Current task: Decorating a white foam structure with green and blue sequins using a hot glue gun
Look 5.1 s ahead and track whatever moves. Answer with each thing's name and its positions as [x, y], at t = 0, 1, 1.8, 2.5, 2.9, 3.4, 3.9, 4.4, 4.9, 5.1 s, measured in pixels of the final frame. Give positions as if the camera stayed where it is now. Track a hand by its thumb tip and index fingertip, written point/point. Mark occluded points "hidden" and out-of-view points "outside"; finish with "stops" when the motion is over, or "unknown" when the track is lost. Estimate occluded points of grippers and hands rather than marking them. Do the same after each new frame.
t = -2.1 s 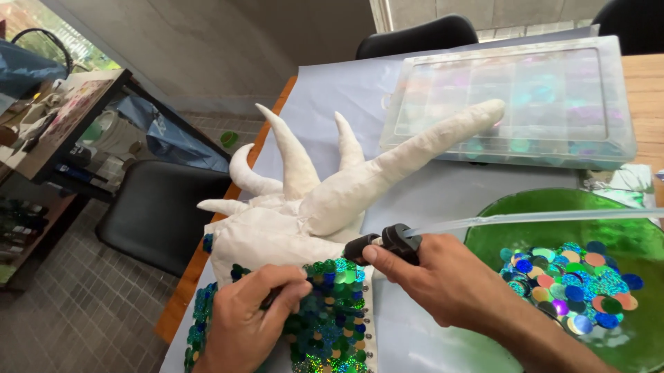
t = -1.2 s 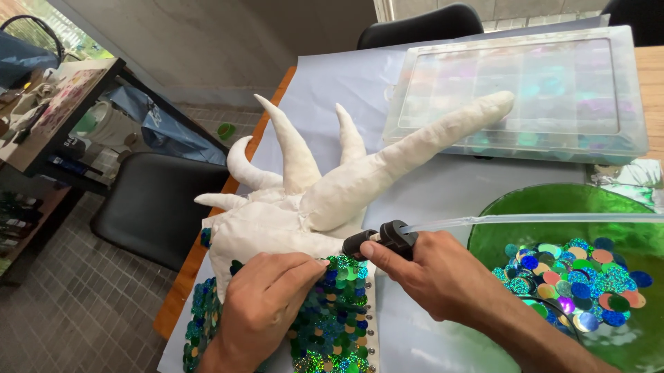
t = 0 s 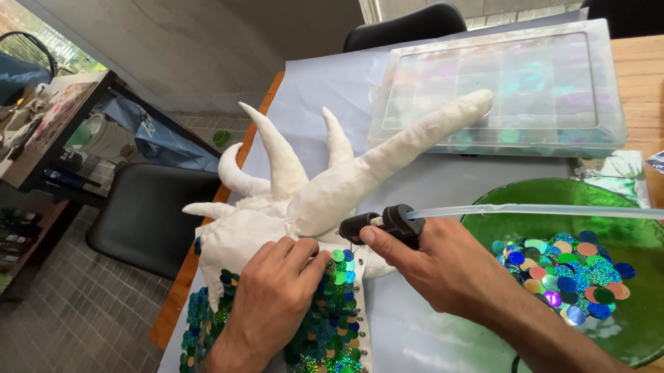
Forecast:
black hot glue gun: [386, 226] [420, 198] [444, 189] outside outside outside outside [653, 172] [376, 243] [364, 246]
purple sequin: hidden hidden hidden hidden hidden hidden [548, 304] [564, 348] [442, 317] [401, 306]
left hand: [321, 254]/[323, 255] [310, 266]/[328, 251] [304, 270]/[326, 256] [539, 295]/[543, 299] [527, 282]/[533, 283] [532, 263]/[543, 253] [527, 275]/[534, 258] [541, 302]/[541, 298] [335, 312]/[332, 303] [302, 298]/[299, 288]
right hand: [365, 227]/[407, 265] [406, 196]/[403, 249] [432, 186]/[434, 245] outside/[608, 214] outside outside/[659, 205] outside/[624, 223] [654, 166]/[593, 232] [364, 251]/[410, 283] [350, 252]/[393, 281]

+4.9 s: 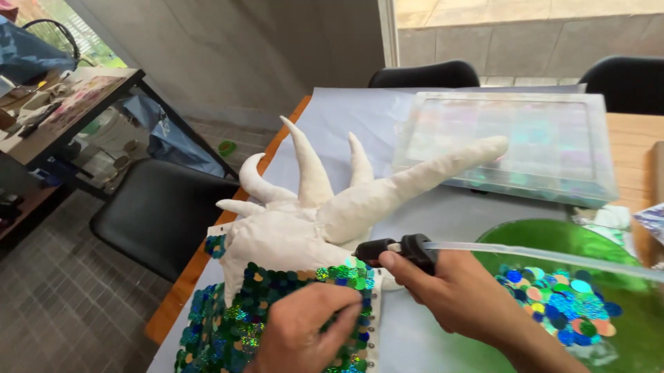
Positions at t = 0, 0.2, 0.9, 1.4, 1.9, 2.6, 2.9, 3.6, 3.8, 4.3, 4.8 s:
black hot glue gun: [399, 252] [385, 254] [386, 253] [394, 245] [398, 243] [440, 225] [503, 204] [641, 197] [636, 197] [613, 205] [411, 249]
purple sequin: [459, 297] [429, 291] [336, 272] [340, 256] stops
left hand: [362, 306]/[361, 298] [330, 291]/[330, 281] [331, 280]/[332, 275] [333, 256]/[336, 255] [337, 255]/[337, 256] [327, 268]/[341, 259] [331, 272]/[342, 259] [489, 316]/[486, 317] [495, 315]/[487, 315] [482, 323]/[480, 328] [380, 311]/[378, 312]
right hand: [388, 257]/[427, 291] [372, 259]/[410, 289] [374, 257]/[403, 289] [382, 251]/[415, 283] [384, 246]/[419, 279] [428, 230]/[450, 279] [496, 202]/[492, 259] [637, 189]/[581, 243] [636, 190]/[582, 244] [611, 200]/[568, 252] [401, 257]/[436, 298]

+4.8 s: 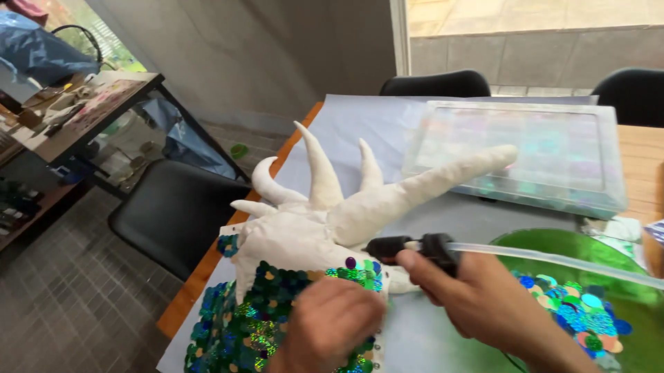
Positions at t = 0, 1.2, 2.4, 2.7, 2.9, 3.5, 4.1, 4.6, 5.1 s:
black hot glue gun: [415, 251] [383, 252] [434, 231] [468, 219] [511, 213] [578, 202] [549, 204] [497, 231] [384, 260]
left hand: [383, 308]/[382, 310] [325, 264]/[326, 264] [326, 274]/[341, 261] [330, 276]/[339, 263] [327, 285]/[339, 262] [481, 294]/[492, 299] [515, 281]/[503, 289] [491, 314]/[502, 314] [328, 292]/[327, 282]
right hand: [405, 258]/[439, 300] [372, 256]/[408, 286] [423, 236]/[450, 286] [458, 225]/[465, 274] [501, 210]/[499, 273] [571, 200]/[545, 247] [536, 203]/[526, 268] [484, 227]/[515, 308] [373, 264]/[402, 305]

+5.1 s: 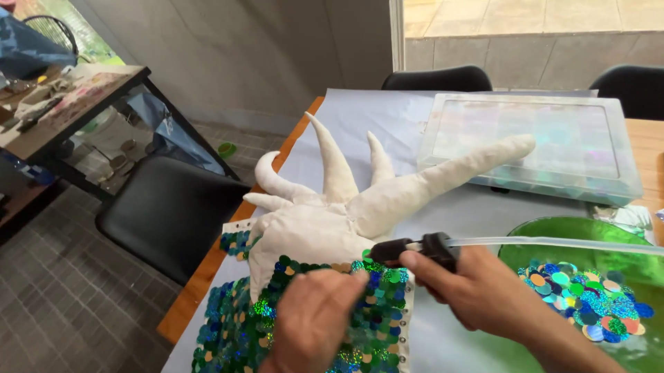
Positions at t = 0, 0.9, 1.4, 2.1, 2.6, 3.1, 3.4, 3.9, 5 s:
black hot glue gun: [417, 252] [400, 252] [396, 251] [413, 245] [459, 225] [491, 220] [647, 186] [660, 186] [595, 203]
glittery turquoise sequin: [358, 266] [346, 257] [347, 256] [354, 255] [354, 252] [352, 253] stops
left hand: [365, 286]/[366, 276] [339, 267]/[346, 261] [347, 264]/[349, 259] [357, 265]/[356, 257] [325, 272]/[357, 256] [332, 276]/[355, 256] [417, 288]/[440, 266] [565, 327]/[560, 333] [542, 304]/[559, 297]
right hand: [406, 256]/[439, 298] [385, 256]/[428, 287] [386, 259]/[423, 288] [403, 252]/[441, 284] [446, 230]/[470, 280] [484, 225]/[487, 277] [632, 183]/[605, 230] [654, 184]/[613, 236] [585, 202]/[566, 258]

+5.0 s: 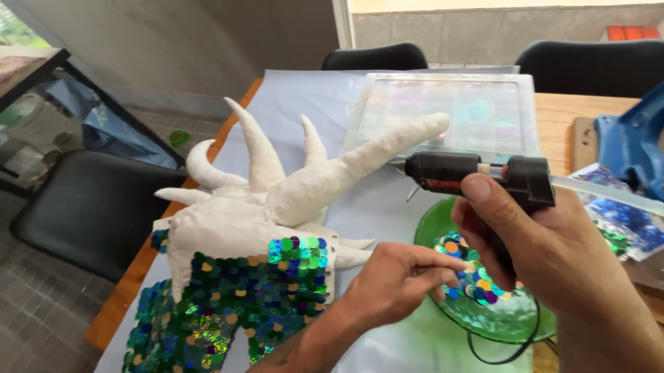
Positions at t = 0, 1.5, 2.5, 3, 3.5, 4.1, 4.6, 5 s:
black hot glue gun: [479, 177] [308, 239] [318, 233] [321, 232] [336, 223] [405, 198] [519, 163] [532, 156]
royal blue sequin: [460, 274] [259, 255] [261, 249] stops
left hand: [449, 275]/[465, 267] [250, 261]/[253, 247] [258, 245]/[250, 221] [259, 242]/[250, 212] [257, 245]/[245, 191] [264, 241]/[253, 189] [482, 261]/[493, 257] [504, 266]/[503, 258]
right hand: [469, 176]/[458, 232] [296, 248]/[341, 275] [307, 242]/[345, 271] [310, 241]/[350, 273] [325, 230]/[349, 274] [393, 203]/[408, 257] [509, 159]/[492, 212] [521, 155]/[501, 210]

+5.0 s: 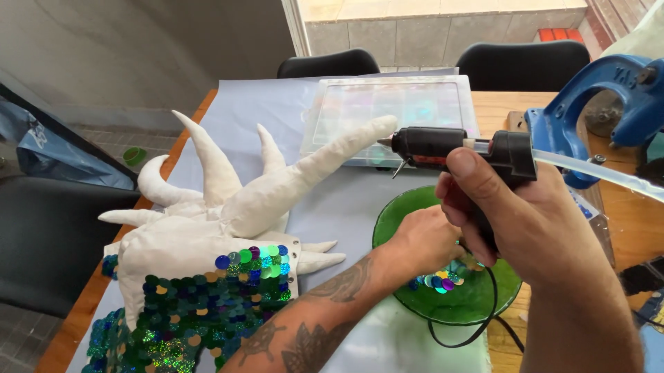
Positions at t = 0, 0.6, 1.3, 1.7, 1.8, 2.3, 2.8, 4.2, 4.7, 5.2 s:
black hot glue gun: [465, 151] [426, 172] [345, 224] [294, 254] [273, 261] [260, 257] [262, 252] [317, 225] [324, 232] [342, 229]
dark teal sequin: hidden [377, 281] [323, 327] [274, 307] [262, 302] [203, 279] [206, 274] [203, 269] [210, 265] hidden
left hand: [463, 255]/[461, 248] [372, 283]/[378, 302] [319, 326]/[336, 335] [243, 322]/[265, 299] [224, 317]/[225, 285] [199, 288]/[199, 270] [201, 280]/[186, 282] [197, 267]/[165, 225] [211, 272]/[187, 214] [228, 302]/[228, 276]
right hand: [456, 152]/[445, 203] [414, 177]/[417, 228] [338, 230]/[364, 274] [285, 266]/[318, 294] [264, 273]/[300, 293] [249, 271]/[294, 285] [252, 267]/[299, 286] [309, 229]/[327, 283] [316, 238]/[336, 293] [332, 236]/[343, 277]

